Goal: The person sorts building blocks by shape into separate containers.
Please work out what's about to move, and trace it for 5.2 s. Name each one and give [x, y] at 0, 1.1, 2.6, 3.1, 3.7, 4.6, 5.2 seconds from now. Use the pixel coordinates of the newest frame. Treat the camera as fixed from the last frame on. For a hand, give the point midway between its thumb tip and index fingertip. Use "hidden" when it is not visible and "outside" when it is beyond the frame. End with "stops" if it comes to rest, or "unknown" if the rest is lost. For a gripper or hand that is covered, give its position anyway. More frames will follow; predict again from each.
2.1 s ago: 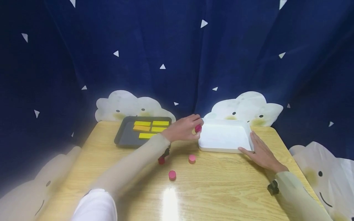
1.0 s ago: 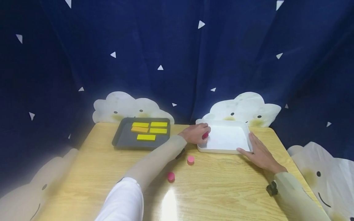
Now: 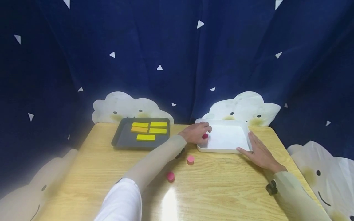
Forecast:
dark pink cylinder block: [171, 177] [171, 177] [171, 177] [171, 177] [170, 177] [174, 171] [188, 155]
left hand: [210, 135] [197, 145] [176, 179] [175, 179] [174, 179] [178, 172] [194, 157]

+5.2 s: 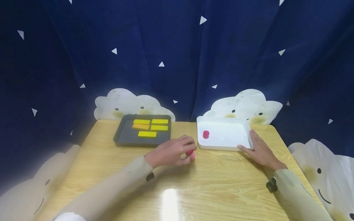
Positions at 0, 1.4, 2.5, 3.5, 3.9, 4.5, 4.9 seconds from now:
dark pink cylinder block: [189, 152] [216, 127] [217, 131] stops
left hand: [196, 154] [220, 128] [220, 133] [220, 133] [220, 131] [220, 128] [216, 135]

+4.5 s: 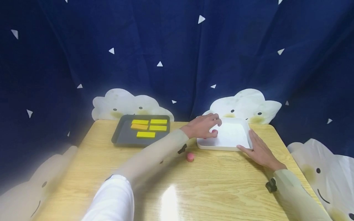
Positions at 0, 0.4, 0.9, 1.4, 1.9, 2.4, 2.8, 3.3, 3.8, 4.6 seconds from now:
dark pink cylinder block: hidden [159, 159] [159, 159] [159, 159] [159, 159] [159, 159] [158, 158] [158, 157] [157, 158] [170, 147]
left hand: [219, 128] [215, 135] [203, 142] [181, 149] [168, 155] [163, 158] [164, 159] [163, 159] [161, 159] [172, 149]

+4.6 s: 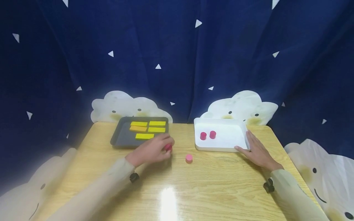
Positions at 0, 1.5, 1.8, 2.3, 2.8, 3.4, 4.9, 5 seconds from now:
dark pink cylinder block: [168, 147] [217, 126] [222, 127] [224, 131] [224, 134] stops
left hand: [171, 150] [222, 128] [226, 128] [227, 132] [226, 134] [227, 134] [209, 150] [206, 152]

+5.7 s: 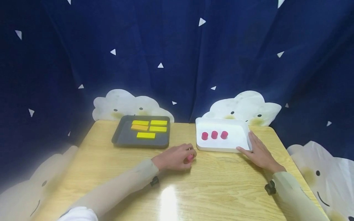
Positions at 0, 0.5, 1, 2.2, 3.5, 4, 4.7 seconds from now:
light pink cylinder block: [190, 158] [190, 158] [187, 159] [216, 138] [239, 134] hidden hidden
left hand: [194, 161] [193, 160] [189, 162] [220, 140] [242, 137] stops

